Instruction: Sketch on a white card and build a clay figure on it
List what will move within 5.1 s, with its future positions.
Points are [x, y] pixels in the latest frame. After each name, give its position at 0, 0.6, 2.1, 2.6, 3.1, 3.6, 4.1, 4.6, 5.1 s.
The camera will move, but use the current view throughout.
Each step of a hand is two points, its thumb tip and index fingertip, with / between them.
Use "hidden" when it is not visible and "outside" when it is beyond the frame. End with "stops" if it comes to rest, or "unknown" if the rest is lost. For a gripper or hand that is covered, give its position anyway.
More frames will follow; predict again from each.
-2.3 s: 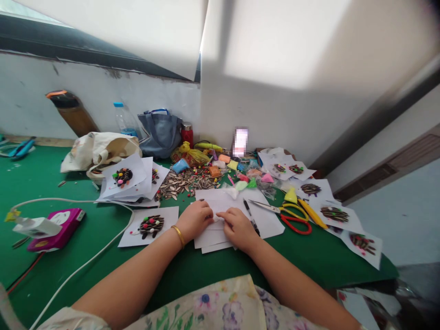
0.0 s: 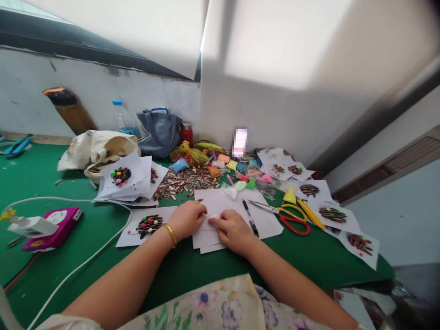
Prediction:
left hand: [202, 215]/[206, 216] [202, 231]/[209, 226] [201, 214]/[206, 215] [201, 216]/[207, 213] [204, 215]/[207, 215] [202, 218]/[208, 216] [202, 218]/[207, 218] [202, 219]/[209, 220] [203, 215]/[207, 214]

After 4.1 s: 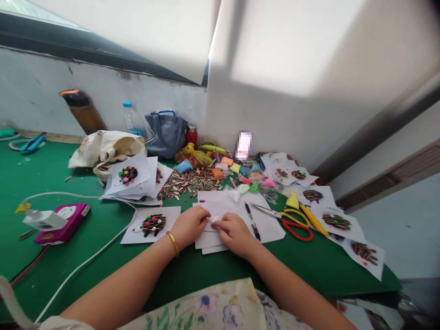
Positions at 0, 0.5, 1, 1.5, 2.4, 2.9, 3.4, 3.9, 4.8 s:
small bag of white clay: [234, 195] [234, 195] [234, 195] [234, 195] [234, 195] [232, 194] [212, 203] [212, 208] [206, 205]
left hand: [205, 219]/[210, 219] [205, 220]/[211, 221] [206, 216]/[210, 215] [206, 215]/[210, 215] [208, 214]/[214, 212] [208, 214]/[210, 211] [207, 206]/[206, 206] [208, 208]/[210, 205] [204, 206]/[203, 194]
right hand: [221, 230]/[212, 226] [222, 226]/[215, 227] [223, 230]/[213, 223] [227, 224]/[218, 213] [250, 201]/[246, 199] [228, 188]/[233, 187] [216, 209]/[214, 206] [214, 209]/[212, 206] [236, 185]/[237, 185]

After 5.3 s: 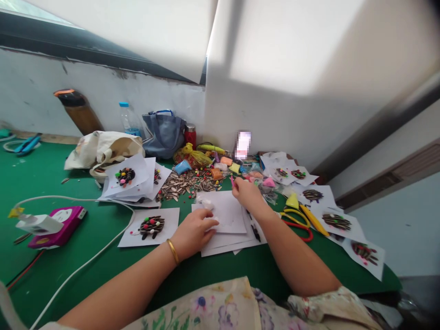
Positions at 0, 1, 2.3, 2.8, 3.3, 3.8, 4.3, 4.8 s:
pink sculpting tool: [233, 183] [220, 216] [221, 216] [227, 211] [229, 212] [226, 215] [224, 217] [224, 220]
left hand: [213, 229]/[219, 226] [215, 239]/[220, 223] [215, 239]/[220, 223] [215, 238]/[218, 220] [216, 233]/[220, 224] [217, 237]/[220, 219] stops
right hand: [236, 188]/[235, 187] [226, 214]/[223, 216] [226, 215]/[224, 215] [234, 210]/[228, 209] [233, 210]/[230, 211] [229, 222]/[224, 218] stops

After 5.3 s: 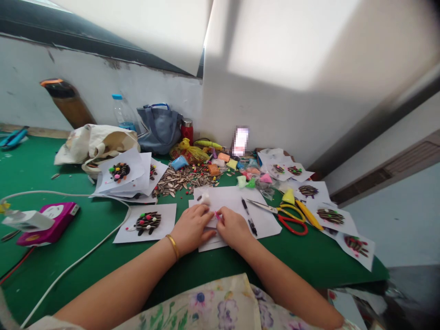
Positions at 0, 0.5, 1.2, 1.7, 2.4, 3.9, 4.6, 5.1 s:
left hand: [214, 232]/[216, 216] [214, 232]/[216, 216] [209, 230]/[211, 213] [207, 224]/[211, 212] [207, 224]/[212, 212] stops

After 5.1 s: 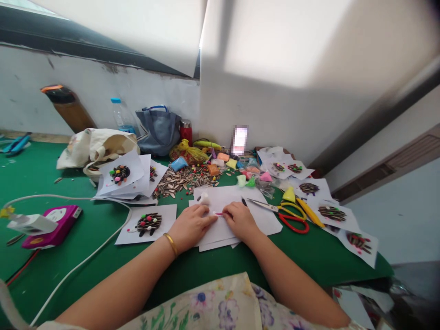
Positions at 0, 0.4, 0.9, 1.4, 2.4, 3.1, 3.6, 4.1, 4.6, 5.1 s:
pink sculpting tool: [220, 214] [220, 214] [213, 219] [212, 219] [217, 211] [211, 218] [218, 213] [220, 210] stops
left hand: [211, 224]/[219, 220] [209, 223]/[215, 221] [204, 222]/[210, 213] [205, 221]/[209, 218] [207, 221]/[211, 220] [206, 221]/[210, 219] [206, 221]/[210, 219] [207, 221]/[214, 217] stops
right hand: [225, 214]/[224, 215] [225, 214]/[224, 215] [219, 218]/[217, 220] [215, 219]/[217, 222] [222, 212]/[220, 213] [216, 219]/[216, 221] [223, 213]/[222, 216] [225, 210]/[223, 212] stops

